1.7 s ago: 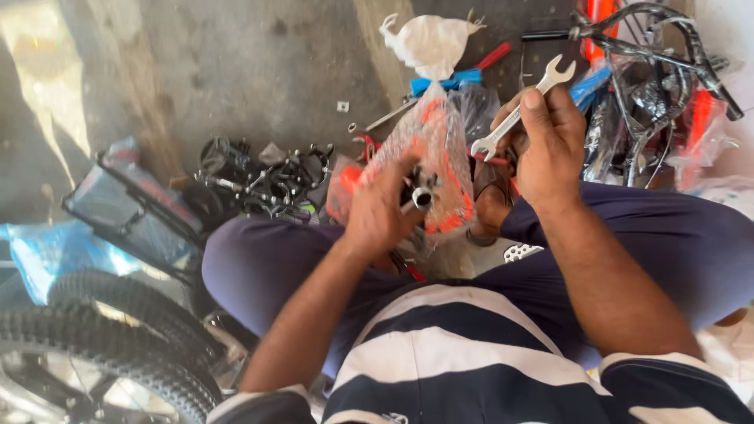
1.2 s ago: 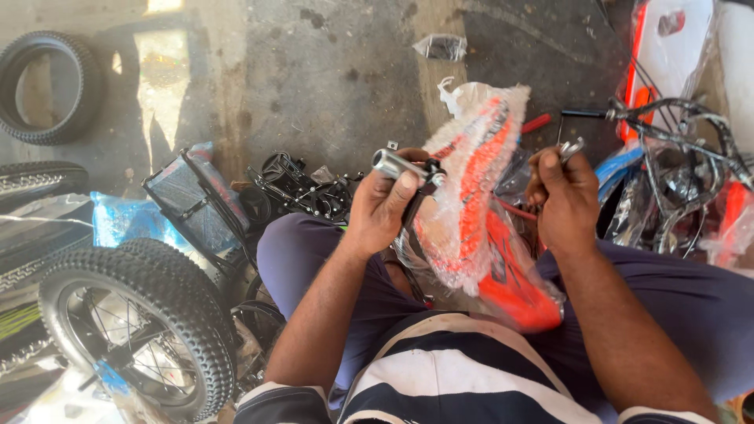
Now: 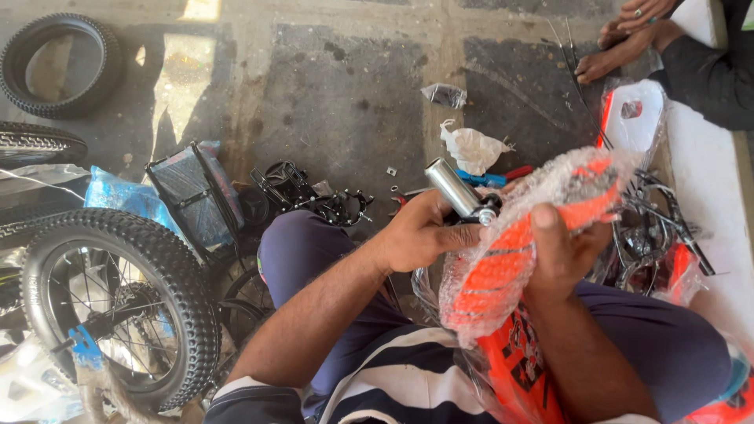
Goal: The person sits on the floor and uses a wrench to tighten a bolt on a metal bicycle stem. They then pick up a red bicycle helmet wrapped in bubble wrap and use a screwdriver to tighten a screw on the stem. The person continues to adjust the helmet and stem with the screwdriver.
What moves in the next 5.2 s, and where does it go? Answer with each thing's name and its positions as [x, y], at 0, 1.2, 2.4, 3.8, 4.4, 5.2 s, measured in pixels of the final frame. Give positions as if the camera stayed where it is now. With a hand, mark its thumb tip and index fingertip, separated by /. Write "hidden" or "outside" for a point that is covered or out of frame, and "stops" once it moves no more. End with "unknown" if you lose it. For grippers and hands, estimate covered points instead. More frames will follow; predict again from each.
orange bubble-wrapped bicycle saddle with metal post and backrest: [530, 247] [502, 235] [321, 189] [331, 185] stops
silver open-ended wrench: hidden hidden [420, 182] [378, 139] [392, 141] [386, 145]
left hand: [483, 237]/[495, 215] [452, 226]/[464, 189] [290, 178]/[273, 159] [311, 160]/[281, 147] [255, 156]/[279, 153] [297, 160]/[282, 156]
right hand: [546, 213]/[560, 189] [509, 210]/[519, 183] [399, 202]/[399, 198] [356, 160]/[349, 131] [379, 143]/[372, 143] [371, 153]/[360, 148]

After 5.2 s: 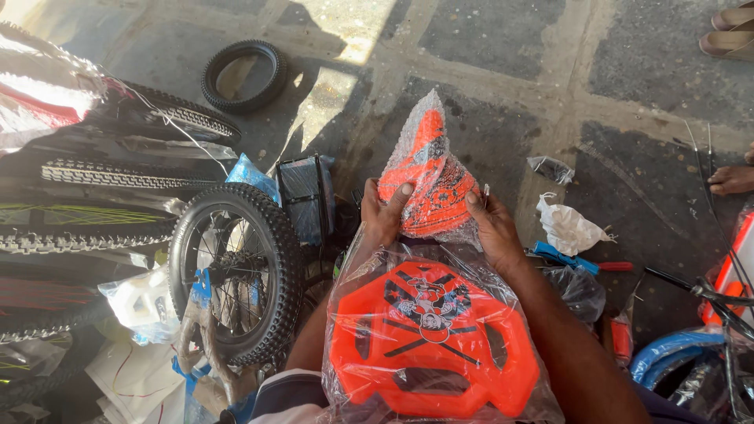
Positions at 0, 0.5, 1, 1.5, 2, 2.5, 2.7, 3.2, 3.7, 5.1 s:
orange bubble-wrapped bicycle saddle with metal post and backrest: [429, 212] [423, 204] [565, 195] [551, 236] [521, 257] [518, 255] [517, 255] [520, 256] [531, 260] [523, 233]
silver open-ended wrench: [485, 193] [490, 201] [627, 226] [607, 238] [592, 247] [582, 254] [572, 256] [548, 264] [607, 278] hidden
left hand: [409, 184]/[394, 181] [378, 176]/[401, 170] [535, 242]/[527, 218] [568, 299]/[559, 271] [511, 243]/[501, 227] [509, 243]/[506, 208] [509, 244]/[508, 208] [515, 243]/[508, 226] [527, 256]/[516, 245] [512, 239]/[506, 223]
right hand: [471, 196]/[461, 191] [478, 202]/[469, 205] [615, 222]/[579, 214] [578, 228]/[563, 229] [535, 244]/[526, 248] [524, 258]/[553, 239] [521, 263]/[525, 251] [522, 273]/[526, 261] [584, 269]/[583, 263] [502, 291]/[508, 285]

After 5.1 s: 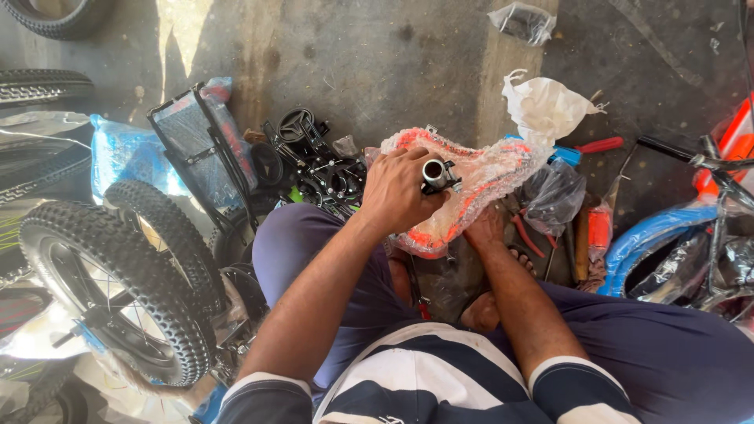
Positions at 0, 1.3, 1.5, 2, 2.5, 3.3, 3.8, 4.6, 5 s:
orange bubble-wrapped bicycle saddle with metal post and backrest: [459, 186] [452, 187] [473, 202] [524, 233] [558, 274] [557, 285] [385, 231] [430, 246] [453, 248]
red-handled pliers: [528, 232] [579, 193] [568, 225] [543, 279] [563, 286] [542, 292] [629, 182] hidden hidden
left hand: [446, 196]/[437, 175] [450, 184]/[437, 169] [455, 207]/[446, 185] [474, 248]/[469, 207] [497, 283]/[495, 228] [494, 287]/[496, 246] [328, 204]/[340, 159] [390, 210]/[402, 186] [419, 242]/[433, 211]
right hand: [466, 207]/[473, 198] [561, 212]/[567, 189] [554, 249]/[558, 229] [524, 305]/[533, 271] [516, 322]/[528, 263] [510, 323]/[523, 268] [601, 203]/[614, 193] [395, 294]/[401, 194] [471, 222]/[448, 200]

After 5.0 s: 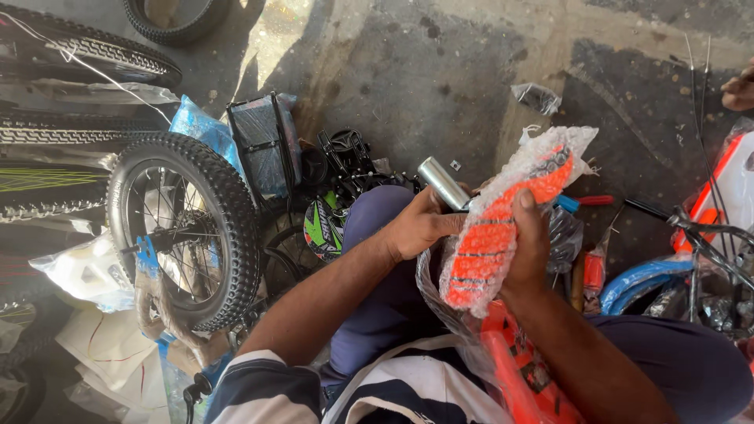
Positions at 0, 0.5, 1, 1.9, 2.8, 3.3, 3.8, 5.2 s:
orange bubble-wrapped bicycle saddle with metal post and backrest: [501, 230] [505, 232] [511, 237] [482, 183] [472, 198] [473, 194] [472, 197] [488, 191]
red-handled pliers: hidden hidden hidden [470, 269] [549, 180] [531, 182] [528, 197] [530, 261]
left hand: [472, 224]/[483, 204] [473, 218]/[481, 201] [474, 226]/[484, 208] [477, 189]/[470, 172] [494, 200]/[484, 182] [492, 199]/[487, 178] [490, 198]/[474, 178] [473, 141]/[469, 157]
right hand: [526, 201]/[502, 190] [518, 207]/[508, 180] [503, 227]/[514, 195] [468, 261]/[483, 263] [545, 204]/[568, 170] [539, 206]/[523, 178] [540, 221]/[536, 177] [522, 270]/[536, 254]

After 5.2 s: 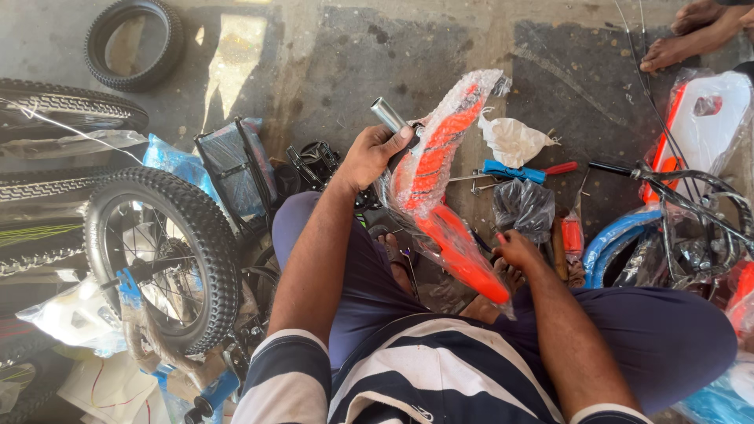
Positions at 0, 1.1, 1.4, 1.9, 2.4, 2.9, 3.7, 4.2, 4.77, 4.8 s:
orange bubble-wrapped bicycle saddle with metal post and backrest: [434, 177] [292, 186] [316, 184] [316, 183] [318, 182] [320, 187] [325, 184] [332, 170] stops
left hand: [409, 131]/[412, 147] [223, 185]/[248, 155] [286, 183]/[269, 158] [291, 183]/[273, 163] [286, 181]/[270, 160] [312, 183]/[262, 143] [314, 177]/[264, 144] [294, 150]/[262, 132] [300, 154]/[270, 134] [300, 156]/[270, 135]
right hand: [494, 251]/[506, 234] [422, 273]/[404, 233] [370, 147]/[378, 125] [342, 116]/[342, 122] [354, 119]/[351, 131] [353, 121]/[348, 132] [352, 114]/[350, 125] [367, 151]/[371, 148] [371, 162]/[365, 151] [371, 164]/[365, 151]

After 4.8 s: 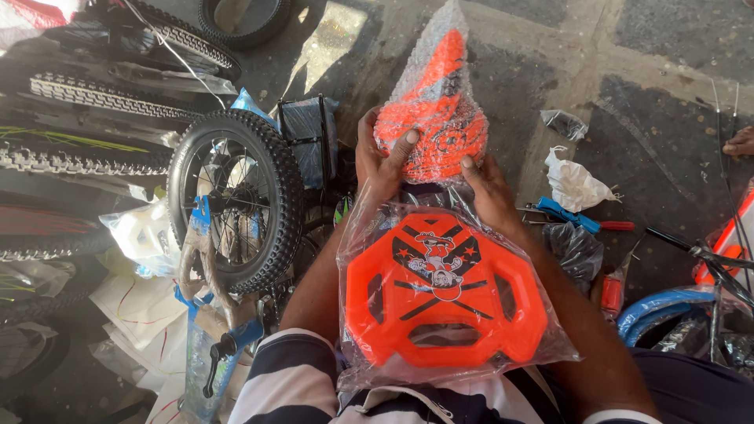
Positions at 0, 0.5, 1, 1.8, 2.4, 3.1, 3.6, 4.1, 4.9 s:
orange bubble-wrapped bicycle saddle with metal post and backrest: [432, 163] [432, 161] [433, 161] [439, 160] [527, 146] [524, 186] [519, 188] [526, 204] [518, 224]
silver open-ended wrench: hidden hidden hidden hidden [509, 270] [509, 270] [550, 253] [593, 234] [579, 224]
left hand: [414, 135]/[384, 111] [411, 135]/[383, 112] [418, 141]/[388, 110] [397, 126]/[397, 110] [543, 197]/[526, 172] [519, 183]/[518, 169] [512, 188]/[505, 169] [527, 213]/[523, 196] [525, 241]/[526, 219]
right hand: [471, 162]/[461, 150] [465, 161]/[457, 152] [436, 187]/[470, 138] [446, 190]/[474, 133] [563, 132]/[531, 142] [512, 262]/[516, 264] [472, 286]/[479, 291] [588, 231]/[582, 232] [570, 230]/[578, 223]

